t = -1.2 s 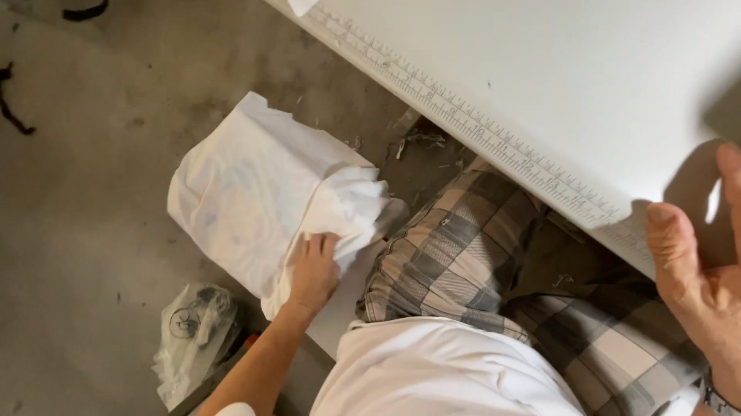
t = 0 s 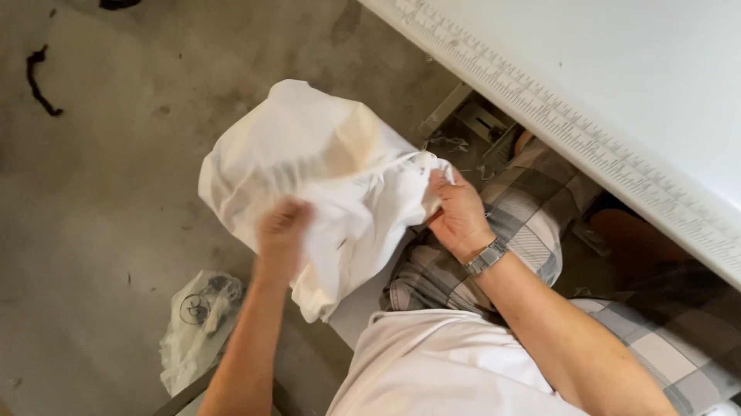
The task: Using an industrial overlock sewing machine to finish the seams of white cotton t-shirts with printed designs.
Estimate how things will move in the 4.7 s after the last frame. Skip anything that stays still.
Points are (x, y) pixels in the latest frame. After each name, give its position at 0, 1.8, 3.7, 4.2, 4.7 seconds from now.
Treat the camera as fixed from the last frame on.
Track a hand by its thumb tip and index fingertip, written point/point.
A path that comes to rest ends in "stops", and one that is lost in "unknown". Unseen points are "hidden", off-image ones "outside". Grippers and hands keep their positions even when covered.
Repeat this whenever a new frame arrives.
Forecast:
white t-shirt with flower print: (324, 196) (399, 406) hidden outside outside
left hand: (310, 207)/(307, 217) (290, 232)/(264, 175) outside (217, 179)/(267, 44) unknown
right hand: (433, 170)/(429, 160) (617, 371)/(569, 318) unknown

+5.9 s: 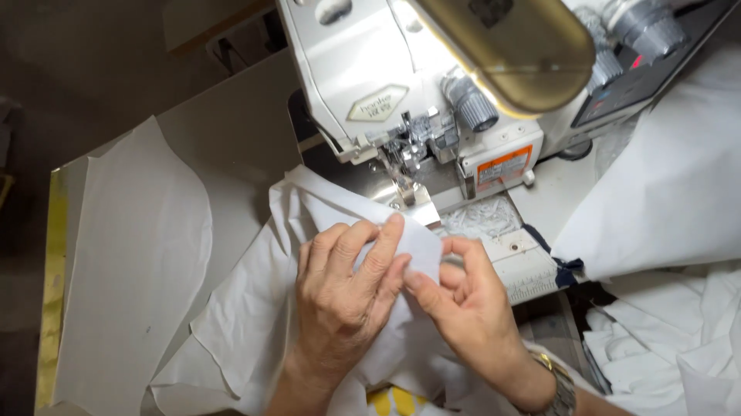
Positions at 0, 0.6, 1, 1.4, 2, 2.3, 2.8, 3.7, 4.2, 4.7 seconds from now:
white t-shirt with flower print: (289, 300) (389, 290) (392, 295) stops
white fabric sleeve piece: (666, 191) (666, 191) (662, 177) (645, 160) (585, 181) (591, 173) (671, 101) (706, 159) (702, 146) (689, 124)
left hand: (398, 257)/(395, 229) (328, 289)/(331, 271) (567, 280)/(591, 259) (564, 242)/(571, 235) (575, 300)/(597, 281) (575, 284)/(585, 276) (583, 200)/(645, 217) (586, 274)/(602, 250) (588, 264)/(589, 219) (588, 251)/(561, 211)
right hand: (417, 278)/(431, 253) (514, 293)/(515, 288) (608, 257)/(603, 242) (604, 259)/(605, 253) (603, 271)/(605, 282) (628, 285)/(605, 250) outside (620, 285)/(611, 270) (623, 271)/(627, 290) (607, 265)/(612, 265)

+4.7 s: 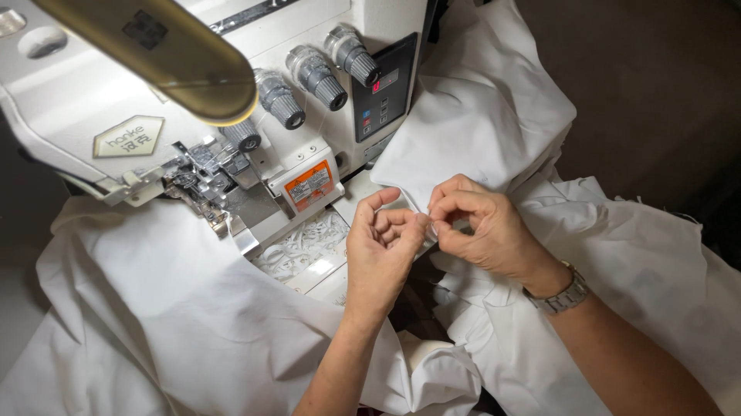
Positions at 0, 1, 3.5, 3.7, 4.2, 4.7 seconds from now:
white fabric sleeve piece: (469, 127) (548, 69) (398, 391) outside (268, 398) (152, 408)
left hand: (420, 221)/(398, 195) (539, 111)/(482, 143) (168, 381)/(169, 368) outside outside/(168, 411) (4, 336)/(8, 333)
right hand: (433, 228)/(435, 226) (568, 129)/(479, 169) (576, 372)/(497, 225) outside/(335, 302) (290, 395)/(289, 399) outside

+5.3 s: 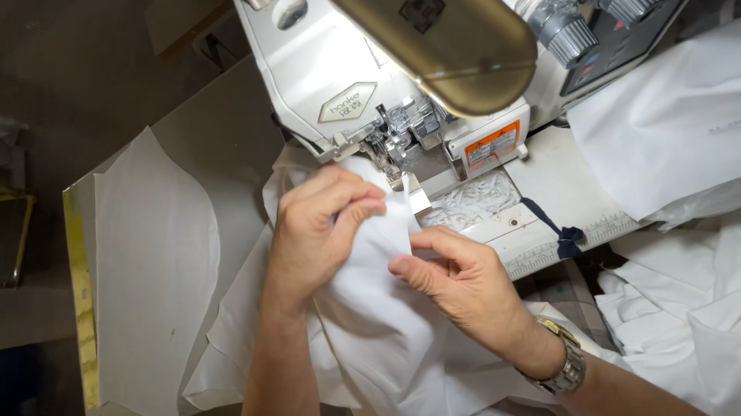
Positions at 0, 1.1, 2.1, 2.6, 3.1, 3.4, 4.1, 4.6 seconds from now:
white t-shirt with flower print: (261, 335) (261, 335) (304, 280) (368, 318) outside (205, 320) (318, 363) (344, 384)
white fabric sleeve piece: (376, 300) (384, 295) (399, 285) (380, 281) (303, 260) (329, 233) (360, 270) (345, 266)
left hand: (379, 200)/(380, 202) (387, 206)/(387, 201) (394, 226)/(389, 197) (324, 285)/(247, 230) (78, 242)/(56, 225) (364, 272)/(323, 251) (314, 158)/(303, 177) (326, 231)/(323, 222)
right hand: (400, 270)/(396, 257) (411, 275)/(416, 274) (423, 271)/(433, 278) (428, 266)/(462, 282) (404, 368)/(418, 372) (382, 355)/(382, 354) (434, 389)/(419, 387) (408, 276)/(400, 250)

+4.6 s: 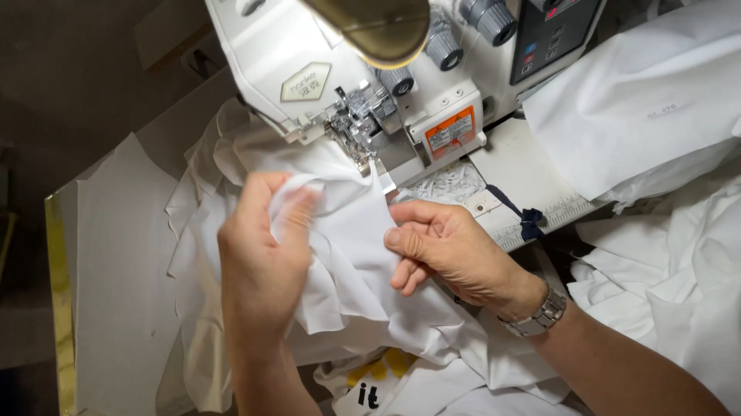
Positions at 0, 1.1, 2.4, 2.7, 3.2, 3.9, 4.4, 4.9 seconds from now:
white t-shirt with flower print: (324, 335) (275, 283) (250, 319) (224, 313) (248, 319) (260, 312) (226, 270) (245, 275)
white fabric sleeve piece: (336, 243) (325, 212) (308, 216) (308, 216) (297, 211) (296, 200) (314, 208) (314, 207)
left hand: (307, 193)/(305, 187) (405, 251)/(398, 264) (52, 263)/(20, 274) (342, 274)/(305, 271) (259, 207)/(270, 204) (269, 219)/(289, 204) (378, 263)/(371, 242) (398, 227)/(384, 240)
right hand: (391, 242)/(386, 223) (402, 225)/(391, 235) (424, 307)/(415, 298) (426, 321)/(437, 328) (421, 275)/(415, 272) (427, 263)/(420, 253) (424, 272)/(417, 248) (406, 258)/(391, 223)

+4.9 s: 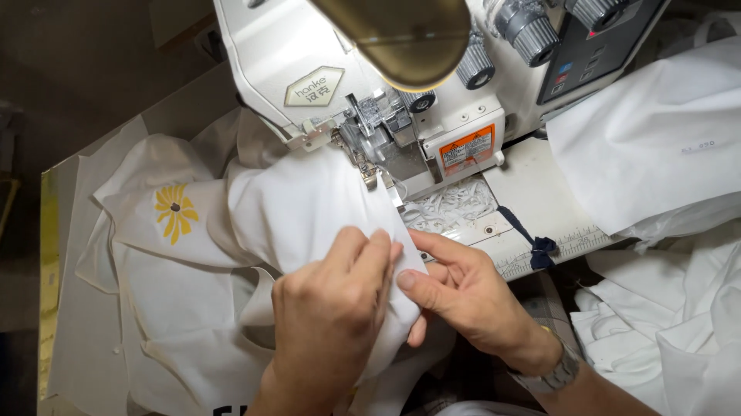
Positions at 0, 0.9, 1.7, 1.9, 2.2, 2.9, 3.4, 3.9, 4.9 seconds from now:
white t-shirt with flower print: (220, 283) (280, 321) (200, 289) (202, 284) (202, 282) (199, 296) (195, 280) (203, 284) (211, 276)
white fabric sleeve piece: (307, 214) (259, 222) (293, 213) (304, 202) (298, 201) (292, 221) (300, 224) (294, 225) (303, 221)
left hand: (396, 248)/(380, 260) (143, 237)/(157, 236) (305, 266)/(304, 274) (332, 268)/(310, 246) (330, 259)/(330, 256) (343, 262)/(347, 246) (388, 277)/(384, 251) (391, 246)/(387, 240) (396, 256)/(385, 233)
right hand: (401, 281)/(389, 238) (373, 287)/(366, 271) (383, 290)/(379, 295) (384, 287)/(377, 291) (379, 287)/(377, 271) (399, 276)/(395, 255) (400, 275)/(390, 262) (390, 251)/(381, 244) (393, 257)/(379, 250)

